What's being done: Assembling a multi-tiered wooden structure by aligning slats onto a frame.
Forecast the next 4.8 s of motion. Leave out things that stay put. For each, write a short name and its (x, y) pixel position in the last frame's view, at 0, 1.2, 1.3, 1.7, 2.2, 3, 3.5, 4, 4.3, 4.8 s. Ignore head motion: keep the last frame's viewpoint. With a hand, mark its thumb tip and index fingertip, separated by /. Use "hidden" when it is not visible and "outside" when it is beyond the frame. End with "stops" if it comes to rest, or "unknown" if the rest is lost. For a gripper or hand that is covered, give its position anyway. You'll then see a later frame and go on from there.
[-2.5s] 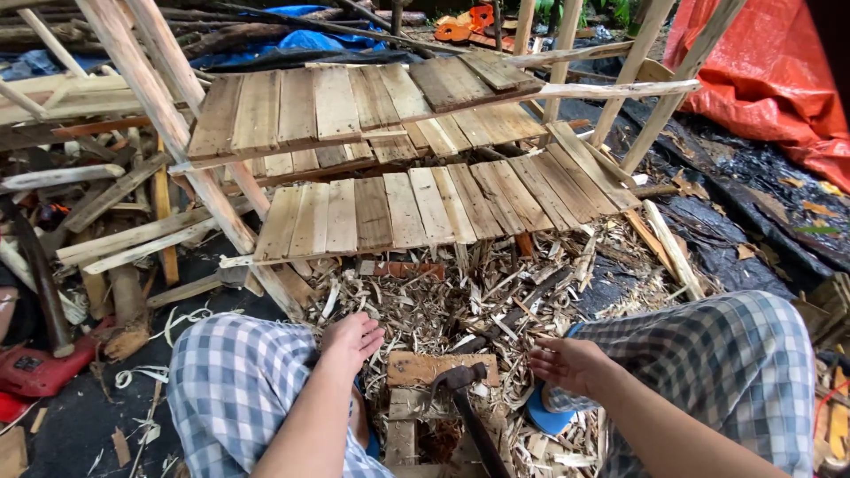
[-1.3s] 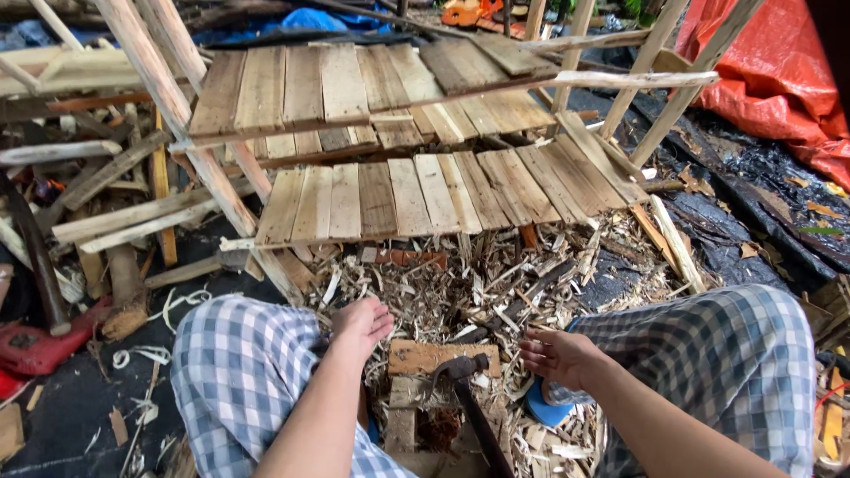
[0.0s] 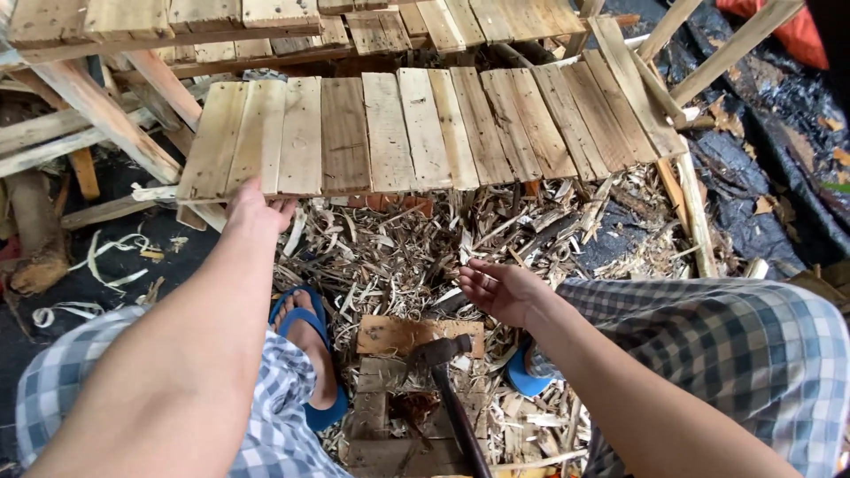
right hand: (482, 265)/(472, 261) (485, 273)/(475, 267) (485, 272)/(474, 268) (485, 272)/(474, 268) (488, 261)/(477, 256) (496, 265)/(484, 259) (493, 268)/(482, 263) (491, 268)/(480, 264) (487, 270)/(475, 266) (506, 219)/(504, 222)

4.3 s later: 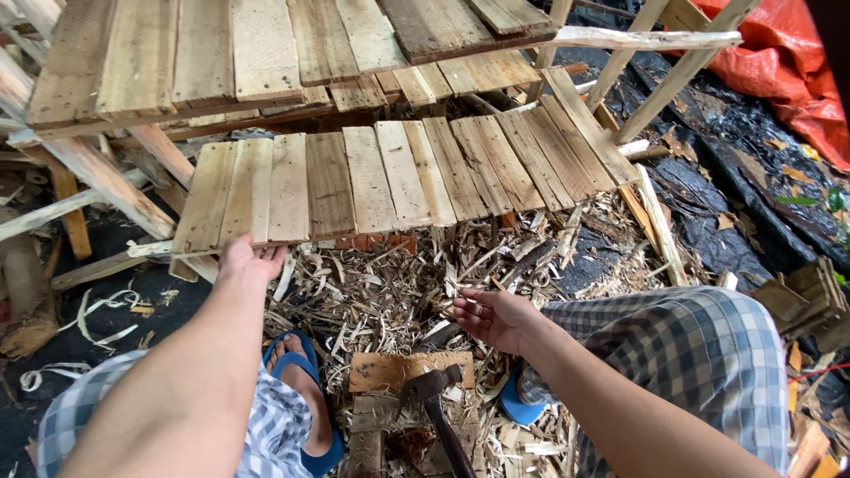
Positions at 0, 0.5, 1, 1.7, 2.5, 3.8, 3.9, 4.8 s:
left hand: (242, 229)/(250, 239) (245, 227)/(252, 241) (285, 219)/(290, 243) (292, 223)/(291, 235) (292, 221)/(294, 236) (298, 224)/(300, 234) stops
right hand: (476, 295)/(465, 292) (491, 245)/(489, 248) (524, 198)/(518, 222) (511, 203)/(509, 212) (510, 205)/(509, 215) (566, 217)/(554, 207) (565, 216)/(553, 210) (558, 210)/(556, 208)

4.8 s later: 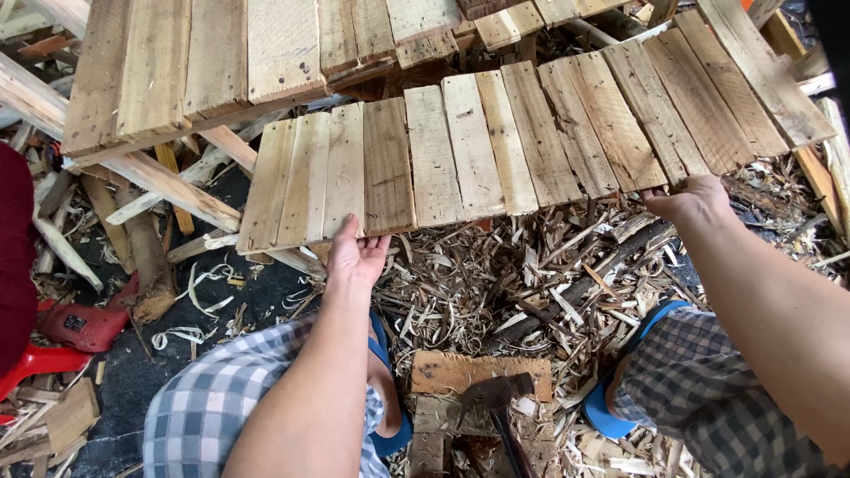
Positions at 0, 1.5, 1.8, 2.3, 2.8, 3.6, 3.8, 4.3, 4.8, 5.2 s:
panel of brown wooden slats: (659, 106) (656, 109) (657, 108) (640, 77) (644, 98) (644, 103) (645, 101) (640, 106) stops
right hand: (692, 179)/(688, 176) (677, 170)/(664, 178) (678, 171)/(667, 176) (672, 150)/(667, 143) (677, 160)/(669, 179) (682, 162)/(674, 154) (654, 156)/(644, 170) (578, 189)/(573, 198) (578, 200)/(587, 191) (579, 201)/(593, 195)

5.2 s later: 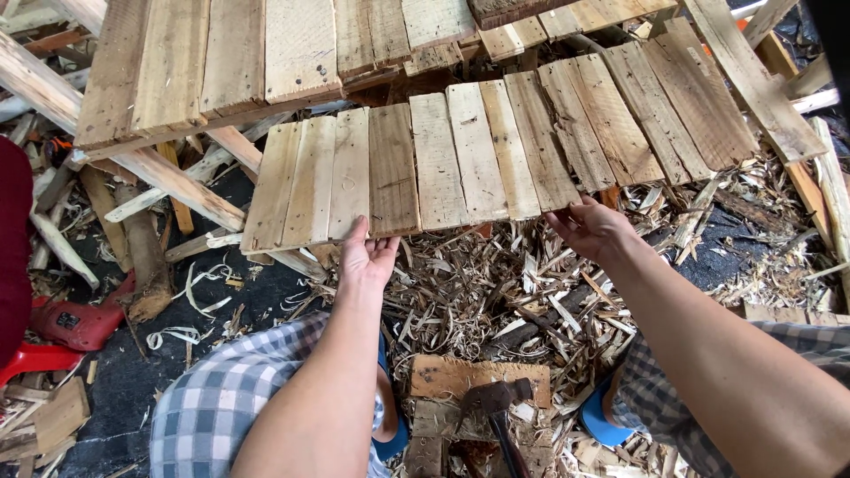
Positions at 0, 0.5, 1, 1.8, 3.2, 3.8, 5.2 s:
narrow yellow-streaked slat: (509, 149) (509, 149) (509, 149) (509, 149) (509, 149) (481, 141) (488, 134)
pale whitish slat: (477, 153) (477, 153) (477, 153) (477, 153) (477, 153) (455, 148) (457, 140)
left hand: (359, 215)/(360, 221) (366, 213)/(373, 235) (387, 244)/(395, 258) (343, 249)/(351, 250) (421, 184)/(420, 203) (422, 198)/(423, 197) (456, 201)/(448, 202)
right hand: (576, 206)/(590, 200) (545, 264)/(546, 263) (564, 365)/(555, 367) (516, 386)/(515, 373) (531, 190)/(537, 210) (512, 183)/(511, 196) (509, 172)/(516, 187)

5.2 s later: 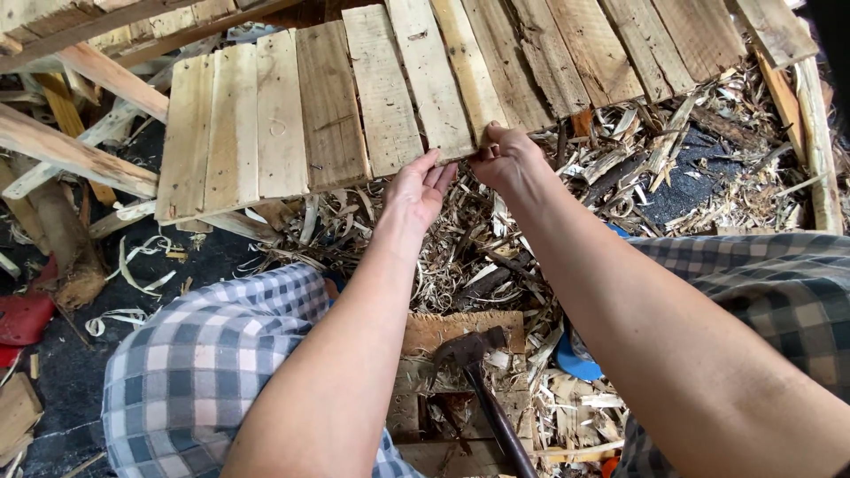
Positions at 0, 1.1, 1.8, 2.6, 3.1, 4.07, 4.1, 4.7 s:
left hand: (433, 154)/(424, 155) (443, 157)/(432, 156) (443, 153)/(432, 152) (432, 151)/(424, 156) (426, 155)/(420, 160) (302, 168)/(300, 175) stops
right hand: (493, 114)/(500, 132) (488, 142)/(487, 149) (487, 139)/(484, 146) (539, 127)/(525, 136) (535, 132)/(525, 140) (407, 156)/(403, 167) (408, 157)/(402, 167) (403, 163)/(400, 164)

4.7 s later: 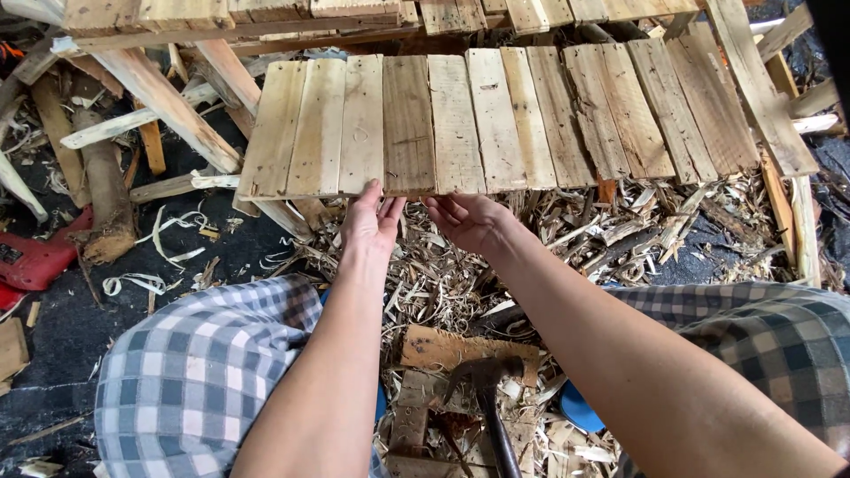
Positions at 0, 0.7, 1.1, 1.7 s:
left hand: (374, 181)/(366, 186) (378, 171)/(369, 178) (369, 166)/(369, 184) (393, 239)/(387, 235)
right hand: (458, 193)/(454, 194) (460, 189)/(452, 191) (483, 191)/(474, 191) (569, 284)/(560, 283)

